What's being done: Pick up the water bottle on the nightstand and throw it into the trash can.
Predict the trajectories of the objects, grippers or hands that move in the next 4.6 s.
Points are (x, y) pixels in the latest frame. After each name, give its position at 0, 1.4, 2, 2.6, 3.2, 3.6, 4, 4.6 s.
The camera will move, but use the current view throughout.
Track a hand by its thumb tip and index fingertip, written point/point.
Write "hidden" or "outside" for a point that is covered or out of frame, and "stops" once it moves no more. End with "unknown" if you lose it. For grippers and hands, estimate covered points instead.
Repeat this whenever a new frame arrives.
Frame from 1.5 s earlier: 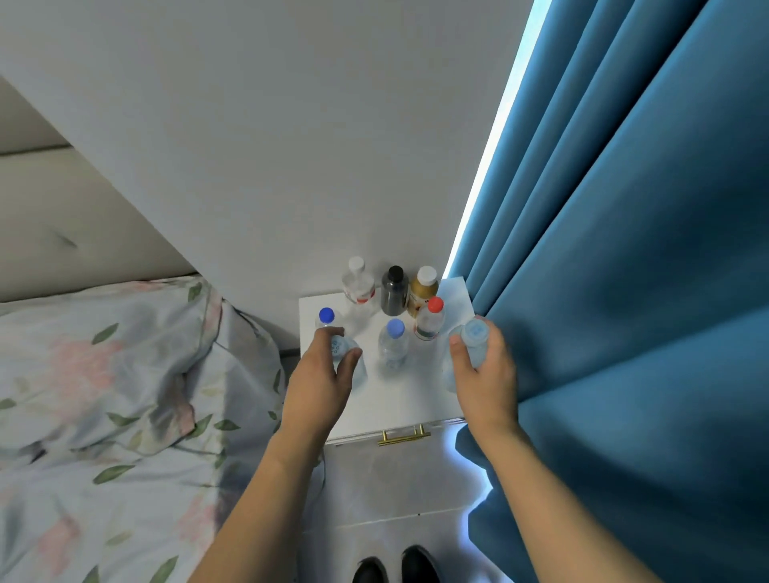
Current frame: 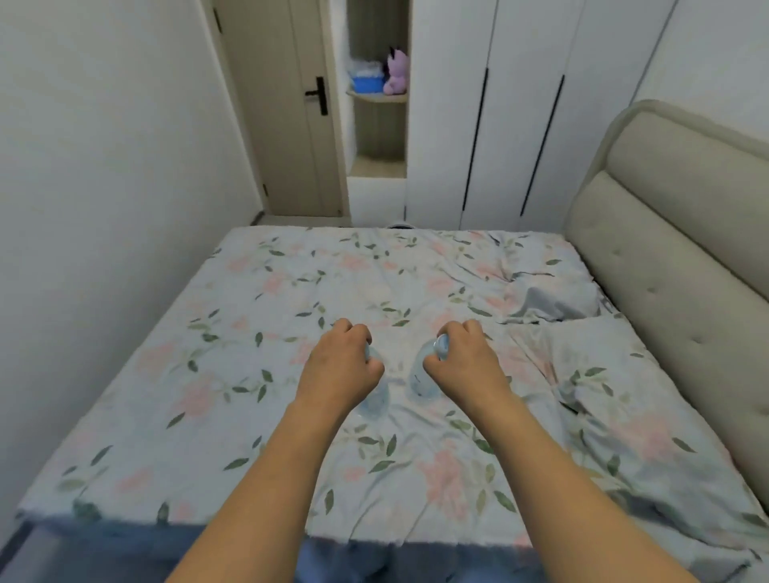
clear bottle with pale blue cap: (371, 385) outside outside outside outside outside outside (0, 140)
clear bottle with pale blue cap: (427, 370) outside outside outside outside outside outside (40, 147)
left hand: (371, 349)/(368, 332) outside outside outside outside outside outside (4, 121)/(7, 117)
right hand: (436, 352)/(443, 338) outside outside outside outside outside outside (42, 133)/(48, 128)

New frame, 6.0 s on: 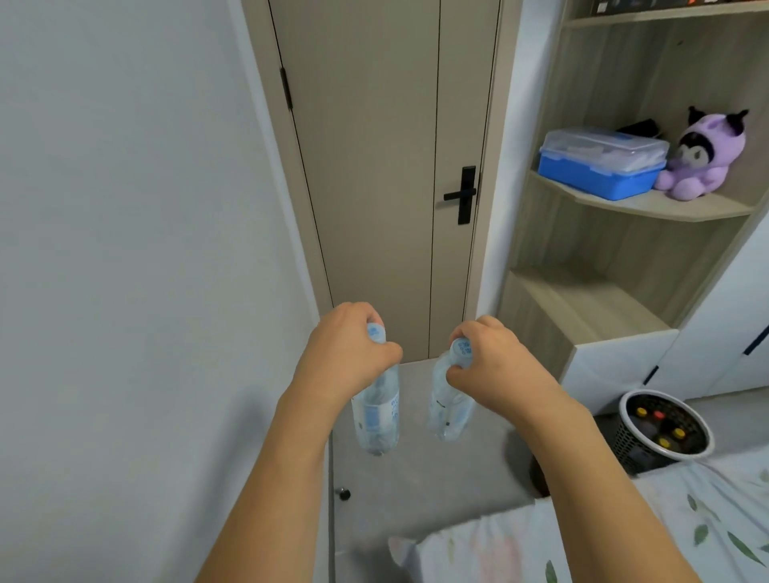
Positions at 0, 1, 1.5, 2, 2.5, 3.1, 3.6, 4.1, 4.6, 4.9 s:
clear bottle with pale blue cap: (376, 400) (431, 193) (514, 182) (660, 209) (691, 354) (658, 399) (646, 415) (656, 404) (656, 404) hidden
clear bottle with pale blue cap: (452, 393) (476, 239) (549, 235) (681, 279) (698, 392) (669, 419) (652, 438) (668, 423) (668, 423) hidden
left hand: (389, 347)/(382, 338) (443, 200)/(441, 196) (528, 206)/(529, 203) (665, 240)/(673, 238) (684, 369)/(690, 369) (649, 407)/(653, 407) (638, 422)/(645, 423) (663, 416)/(667, 414) outside outside
right hand: (451, 361)/(449, 340) (482, 229)/(486, 222) (562, 231)/(568, 227) (694, 283)/(709, 283) (699, 395)/(708, 395) (674, 417)/(679, 419) (663, 444)/(670, 442) (685, 427)/(695, 424) outside outside

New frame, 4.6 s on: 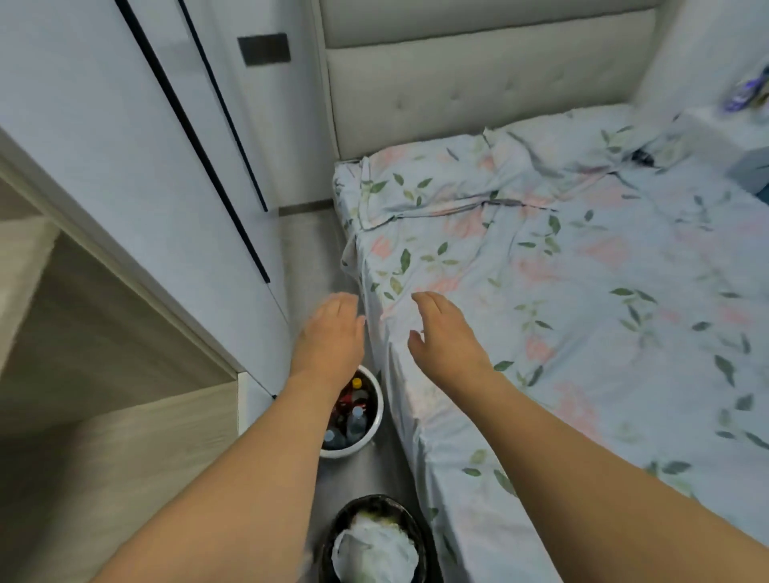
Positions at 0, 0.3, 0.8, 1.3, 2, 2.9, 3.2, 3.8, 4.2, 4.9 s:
left hand: (360, 312)/(354, 295) (451, 312)/(443, 271) outside unknown
right hand: (417, 327)/(415, 291) (557, 374)/(567, 296) unknown

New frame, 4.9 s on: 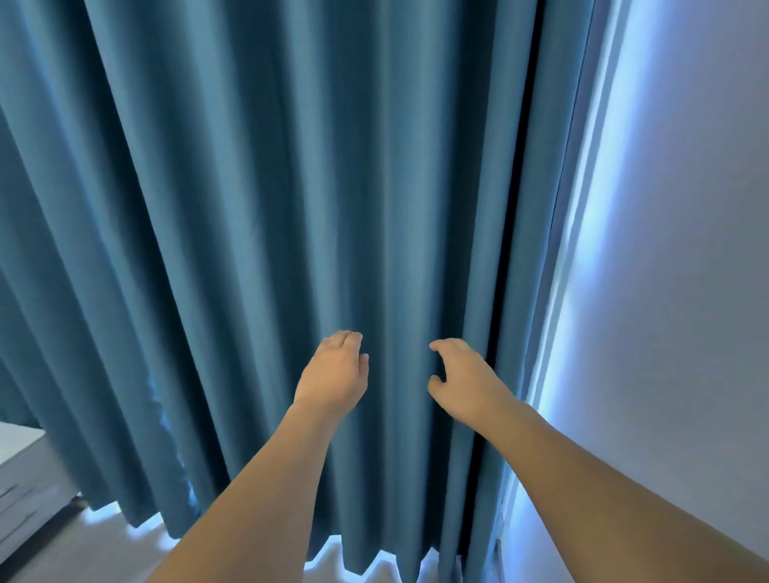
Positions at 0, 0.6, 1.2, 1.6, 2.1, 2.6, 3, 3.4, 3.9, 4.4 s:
left hand: (361, 350)/(357, 335) (200, 335)/(193, 334) outside outside outside outside outside outside outside outside
right hand: (437, 373)/(432, 340) (271, 333)/(259, 316) (71, 331)/(55, 320) (19, 334)/(2, 324) outside outside outside outside outside outside

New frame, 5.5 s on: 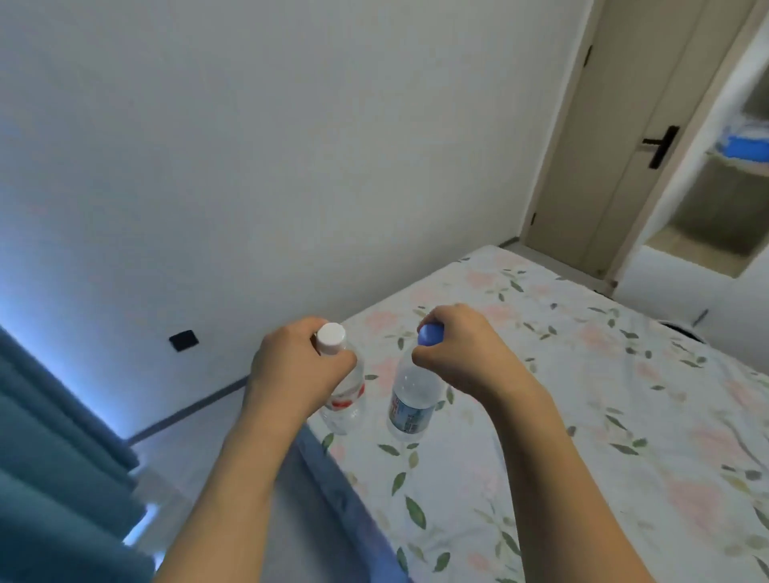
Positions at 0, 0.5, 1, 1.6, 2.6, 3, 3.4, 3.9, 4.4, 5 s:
white-capped water bottle with red label: (341, 385) (139, 335) (119, 262) (110, 198) (233, 149) (286, 146) (332, 140) (387, 129) (425, 127) (475, 119)
blue-capped water bottle with blue label: (416, 387) (227, 334) (190, 264) (167, 207) (254, 165) (300, 167) (348, 156) (402, 144) (443, 138) (490, 130)
left hand: (344, 350)/(333, 347) (115, 300)/(106, 294) (105, 230)/(97, 224) (97, 171)/(93, 167) (230, 128)/(234, 126) (285, 125)/(288, 125) (333, 121)/(336, 119) (391, 112)/(393, 110) (430, 111)/(430, 109) (480, 104)/(481, 103)
right hand: (418, 343)/(419, 330) (205, 288)/(205, 280) (168, 221)/(167, 214) (149, 170)/(151, 166) (247, 135)/(250, 133) (297, 139)/(302, 135) (346, 128)/(353, 123) (402, 119)/(407, 116) (444, 114)/(450, 112) (494, 108)/(499, 106)

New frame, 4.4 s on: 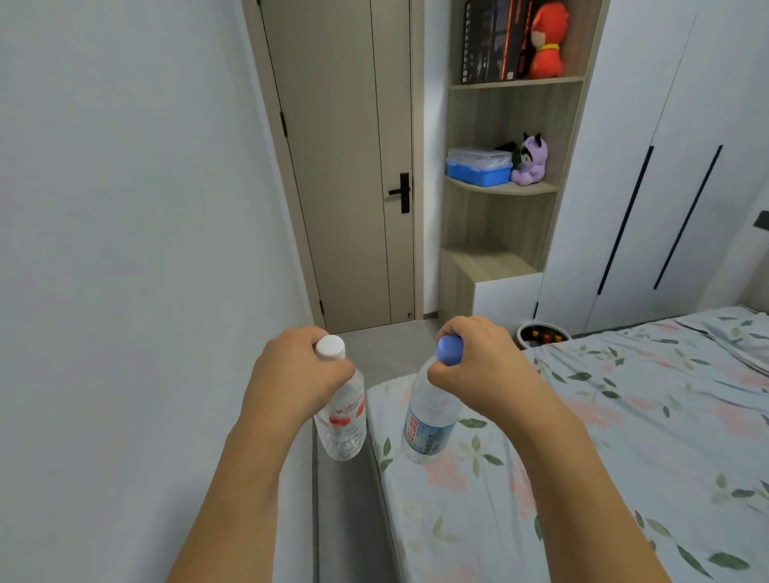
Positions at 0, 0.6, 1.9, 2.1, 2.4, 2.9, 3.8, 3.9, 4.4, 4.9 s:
white-capped water bottle with red label: (340, 404) (343, 278) (337, 203) (340, 191) (342, 188) (370, 179) (462, 177) (474, 180) (537, 231) (547, 312)
blue-capped water bottle with blue label: (433, 404) (391, 280) (366, 206) (371, 197) (373, 191) (388, 184) (478, 188) (491, 191) (550, 244) (541, 316)
left hand: (343, 366)/(338, 358) (345, 256)/(341, 252) (338, 193)/(336, 193) (341, 181)/(338, 181) (345, 179)/(342, 179) (373, 173)/(372, 172) (467, 172)/(469, 171) (478, 175)/(481, 173) (541, 227)/(539, 226) (551, 309)/(551, 308)
right hand: (433, 360)/(436, 342) (392, 255)/(395, 247) (369, 194)/(371, 190) (374, 186)/(376, 183) (377, 182)/(379, 178) (395, 175)/(397, 172) (488, 180)/(493, 178) (500, 183)/(506, 181) (556, 242)/(562, 242) (543, 316)/(547, 317)

